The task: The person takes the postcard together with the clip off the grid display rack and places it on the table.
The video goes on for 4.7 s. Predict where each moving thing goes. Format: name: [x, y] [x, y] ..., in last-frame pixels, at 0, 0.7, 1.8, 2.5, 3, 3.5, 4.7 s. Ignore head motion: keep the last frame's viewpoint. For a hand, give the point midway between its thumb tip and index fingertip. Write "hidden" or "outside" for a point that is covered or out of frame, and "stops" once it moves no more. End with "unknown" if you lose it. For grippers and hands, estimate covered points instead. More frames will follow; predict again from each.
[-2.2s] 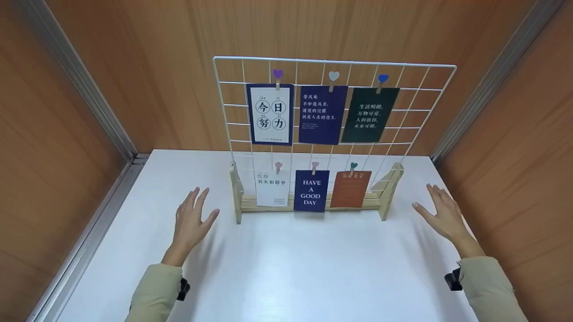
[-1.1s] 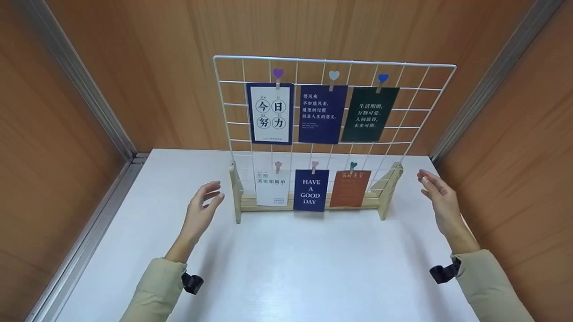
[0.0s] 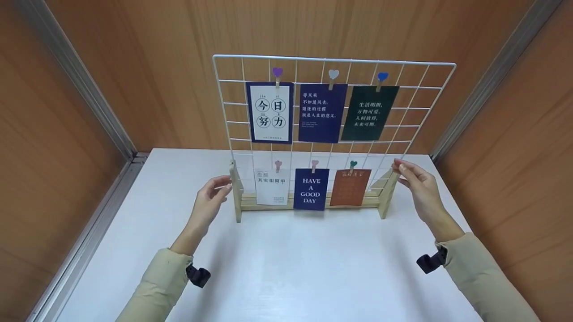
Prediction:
left hand: [226, 182] [231, 177] [239, 164] [240, 151] [243, 142] [241, 139] [249, 134]
right hand: [393, 164] [378, 156] [361, 138] [348, 122] [337, 113] [319, 100] [284, 83]

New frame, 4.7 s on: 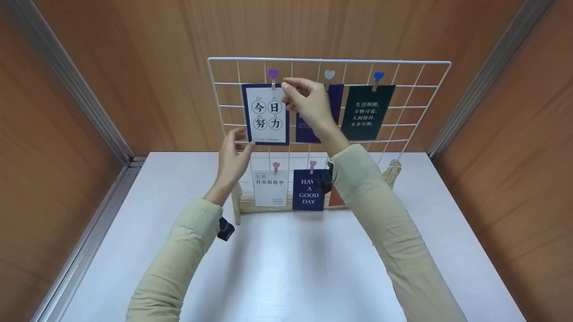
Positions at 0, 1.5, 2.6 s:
right hand: [280, 84] [269, 70] [272, 66]

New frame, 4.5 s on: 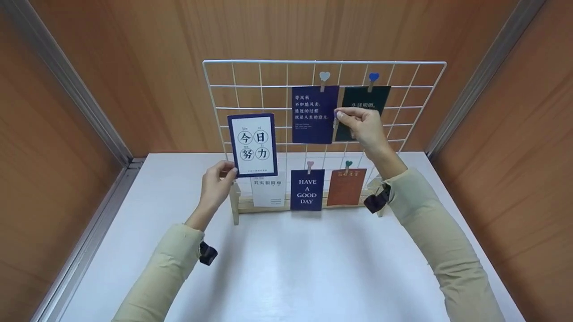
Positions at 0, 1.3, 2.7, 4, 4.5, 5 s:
white postcard with blue border: [253, 145] [248, 165] [235, 183] [221, 204] [215, 215] [211, 225]
wooden clip with purple heart: [337, 119] [364, 152] [383, 173] [403, 198] [407, 204] [409, 212]
left hand: [232, 168] [226, 187] [215, 207] [202, 227] [195, 238] [190, 248]
right hand: [333, 113] [360, 146] [379, 169] [398, 193] [402, 201] [404, 208]

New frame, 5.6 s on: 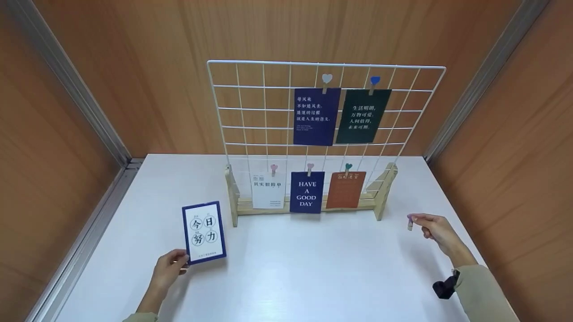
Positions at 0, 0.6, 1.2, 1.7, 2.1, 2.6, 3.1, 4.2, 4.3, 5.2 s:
white postcard with blue border: [204, 233] [195, 238] [186, 239] [183, 244] [182, 246] [179, 250] stops
wooden clip with purple heart: [410, 223] [416, 229] [423, 234] [427, 241] [430, 247] [433, 251] [431, 253] stops
left hand: [183, 256] [173, 261] [164, 262] [159, 267] [157, 268] [154, 271] [153, 272] [153, 265] [154, 261] [173, 240]
right hand: [405, 219] [413, 223] [418, 228] [421, 237] [425, 243] [426, 246] [425, 248] [427, 249] [428, 249] [428, 238]

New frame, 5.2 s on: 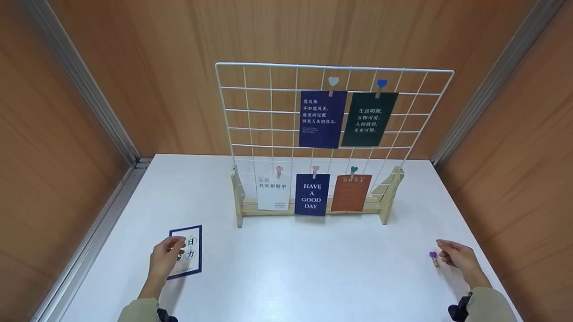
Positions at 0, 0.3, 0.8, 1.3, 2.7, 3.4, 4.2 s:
left hand: [179, 239] [184, 237] [190, 234] [200, 233] [220, 234] [232, 232] [246, 228]
right hand: [434, 244] [433, 239] [429, 235] [420, 231] [388, 230] [377, 225] [365, 221]

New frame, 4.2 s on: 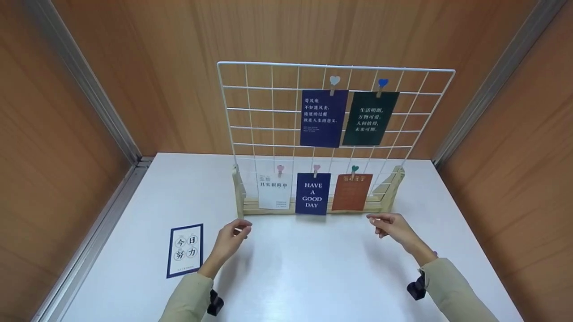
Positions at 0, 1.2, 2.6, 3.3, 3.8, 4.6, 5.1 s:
left hand: [247, 226] [255, 213] [264, 196] [269, 188] [273, 180] [280, 167] [286, 151]
right hand: [366, 220] [364, 196] [365, 173] [366, 163] [365, 155] [361, 143] [354, 136]

